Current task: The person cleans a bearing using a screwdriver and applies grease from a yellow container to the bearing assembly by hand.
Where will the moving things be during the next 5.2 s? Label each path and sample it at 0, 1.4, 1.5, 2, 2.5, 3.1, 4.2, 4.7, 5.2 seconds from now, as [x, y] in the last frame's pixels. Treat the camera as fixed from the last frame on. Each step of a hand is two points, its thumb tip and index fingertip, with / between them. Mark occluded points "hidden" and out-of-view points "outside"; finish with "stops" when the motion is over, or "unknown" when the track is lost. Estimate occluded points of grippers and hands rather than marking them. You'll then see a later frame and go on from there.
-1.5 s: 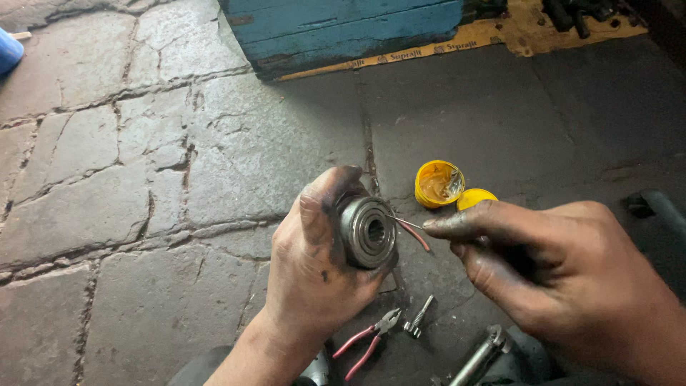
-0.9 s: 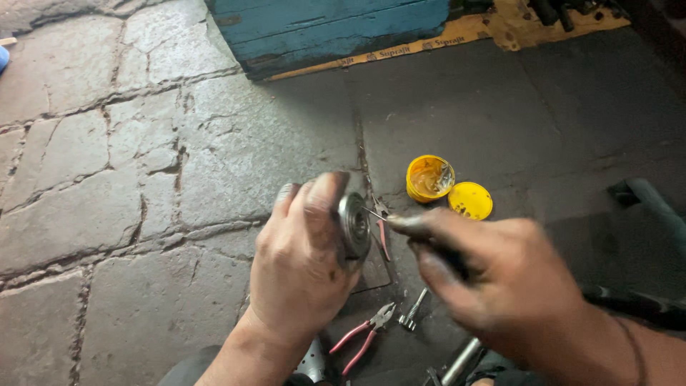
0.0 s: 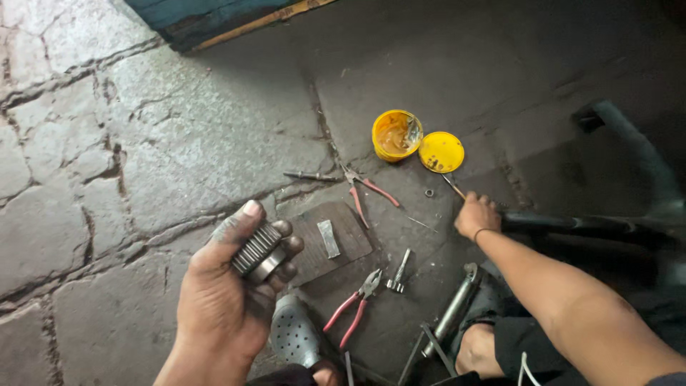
bearing and gear assembly: [258, 253] [297, 239] [306, 236] [264, 211] [259, 237] [278, 258] [255, 242] [261, 242] [266, 238]
yellow screwdriver with green handle: [458, 190] hidden hidden [403, 173] [415, 215] [424, 215] [419, 227] stops
left hand: [249, 212]/[258, 219] [296, 198]/[287, 207] [310, 197]/[301, 206] [309, 225]/[282, 201] [278, 237]/[247, 201] [286, 262]/[263, 218] [287, 246]/[251, 212] [296, 260]/[264, 219] [294, 255]/[266, 216]
right hand: [460, 217]/[470, 200] [446, 230]/[446, 226] [434, 231]/[439, 233] [448, 212]/[436, 172] [483, 235]/[449, 210] [485, 216]/[465, 205] [486, 243]/[450, 214] [487, 244]/[459, 218] [485, 264]/[448, 226]

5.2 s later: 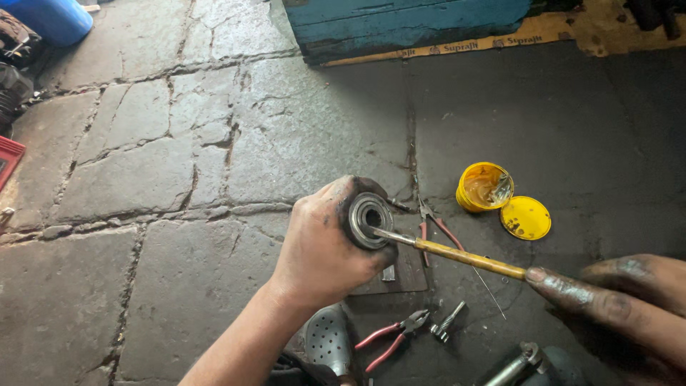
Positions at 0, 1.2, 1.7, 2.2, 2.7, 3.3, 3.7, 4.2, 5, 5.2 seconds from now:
bearing and gear assembly: [370, 220] [371, 221] [372, 222] [373, 230] [375, 229] [380, 236] [376, 223] [386, 236] [372, 243] [374, 242]
yellow screwdriver with green handle: [498, 267] [499, 239] [500, 243] [500, 241] [497, 234] [494, 220] [490, 308] [473, 322] [458, 340] [458, 340]
left hand: [387, 243]/[377, 201] [395, 244]/[383, 203] [396, 244]/[383, 208] [396, 250]/[385, 216] [401, 254]/[388, 219] [410, 263]/[395, 224] [403, 247]/[388, 208] [389, 249]/[389, 206] [378, 253]/[376, 207] [384, 255]/[377, 206]
right hand: [566, 333]/[538, 277] [578, 309]/[548, 268] [574, 311]/[542, 268] [568, 300]/[535, 267] [575, 293]/[544, 255] [540, 244]/[533, 224] [533, 306]/[518, 297] [523, 319]/[517, 311] [438, 361]/[437, 347] [435, 324]/[435, 313]

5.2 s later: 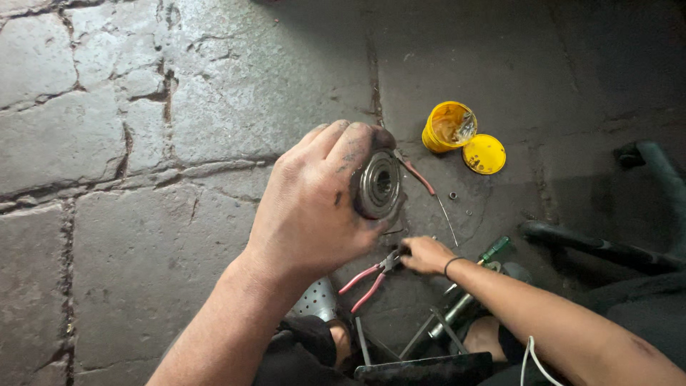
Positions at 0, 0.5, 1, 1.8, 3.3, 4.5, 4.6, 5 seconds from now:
bearing and gear assembly: [378, 184] [361, 177] [371, 181] [369, 176] [360, 168] [394, 185] [398, 184] [406, 187]
yellow screwdriver with green handle: [478, 264] [478, 264] [478, 264] [478, 264] [478, 264] [489, 261] [490, 259] [484, 249]
left hand: [390, 197]/[380, 142] [378, 185]/[364, 130] [389, 196]/[372, 139] [401, 185]/[372, 130] [397, 179]/[368, 129] [413, 186]/[400, 134] [416, 192]/[402, 134] [429, 189]/[409, 132]
right hand: [403, 260]/[401, 251] [411, 273]/[412, 260] [378, 160]/[366, 150] [412, 133]/[412, 140] [425, 245]/[432, 256] [441, 251]/[440, 253] [439, 249]/[436, 256] [444, 227]/[440, 233]

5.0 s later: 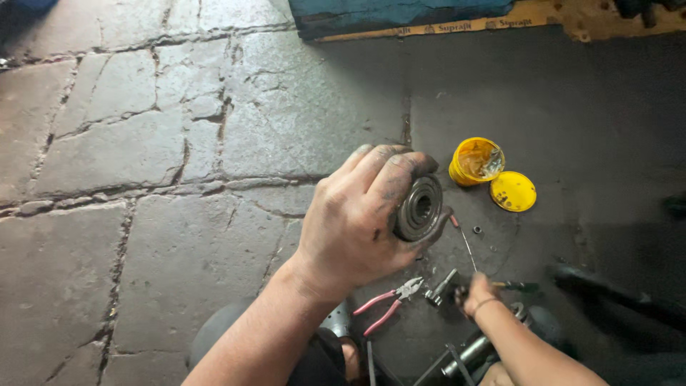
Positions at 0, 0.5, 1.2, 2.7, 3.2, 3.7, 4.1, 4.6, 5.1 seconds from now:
bearing and gear assembly: [418, 208] [411, 189] [374, 168] [368, 191] [365, 188] [363, 186] stops
yellow screwdriver with green handle: [497, 284] [478, 130] [550, 222] [502, 187] [500, 191] [495, 195] [493, 198] stops
left hand: [440, 213]/[424, 160] [434, 188]/[409, 142] [413, 185]/[385, 147] [388, 198]/[372, 158] [389, 194]/[370, 156] [391, 191]/[368, 159] [393, 187]/[367, 161] stops
right hand: [477, 271]/[472, 277] [495, 130]/[471, 148] [516, 213]/[493, 193] [530, 251]/[503, 208] [528, 244]/[506, 200] [530, 263]/[501, 214] [531, 271]/[499, 218] [534, 260]/[505, 217] [525, 254]/[495, 222]

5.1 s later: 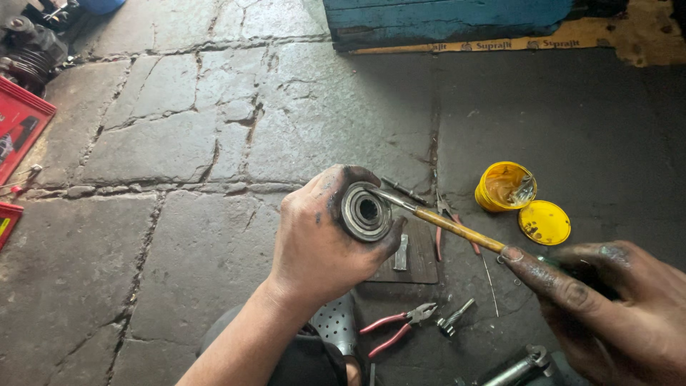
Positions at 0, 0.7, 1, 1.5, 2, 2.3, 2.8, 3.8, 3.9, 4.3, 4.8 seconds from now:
bearing and gear assembly: [367, 211] [367, 216] [369, 220] [376, 224] [379, 229] [385, 249] [379, 249] [373, 246] [370, 243] [372, 237] [380, 240]
yellow screwdriver with green handle: [493, 244] [493, 247] [498, 244] [512, 233] [523, 235] [531, 243] [522, 258] [510, 265] [505, 270] [510, 249] [531, 245]
left hand: [399, 218]/[375, 189] [400, 221]/[376, 190] [399, 230]/[380, 196] [400, 235]/[385, 192] [398, 239]/[388, 200] [396, 260]/[390, 224] [391, 257]/[384, 227] [384, 254]/[373, 222] [387, 253]/[373, 222] [388, 242]/[381, 207] [402, 248]/[392, 211]
right hand: [543, 303]/[511, 264] [555, 321]/[517, 262] [552, 295]/[523, 250] [573, 282]/[548, 248] [592, 273]/[567, 247] [609, 277]/[580, 247] [600, 315]/[560, 270] [576, 328]/[542, 284] [578, 341]/[540, 297] [623, 317]/[562, 253] [602, 278]/[568, 237]

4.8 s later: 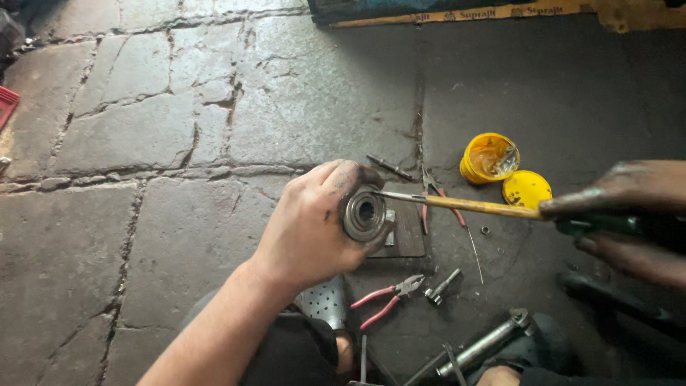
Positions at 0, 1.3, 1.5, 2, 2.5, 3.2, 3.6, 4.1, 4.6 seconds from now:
bearing and gear assembly: [364, 213] [378, 237] stops
yellow screwdriver with green handle: [511, 211] [396, 227] [400, 225] hidden hidden hidden hidden hidden hidden
left hand: [387, 220]/[375, 183] [389, 252]/[363, 221] [391, 249]/[360, 226] [381, 225]/[380, 219] [375, 223]/[374, 219] [375, 226]/[373, 223] [377, 222]/[375, 222] [379, 224]/[378, 220] [378, 228]/[381, 221]
right hand: [577, 239]/[546, 202] [415, 239]/[409, 228] [420, 230]/[413, 226] [351, 200]/[352, 193] [321, 199]/[324, 191] [327, 205]/[329, 190] [325, 205]/[329, 192] [322, 175]/[347, 180] [309, 150]/[334, 153]

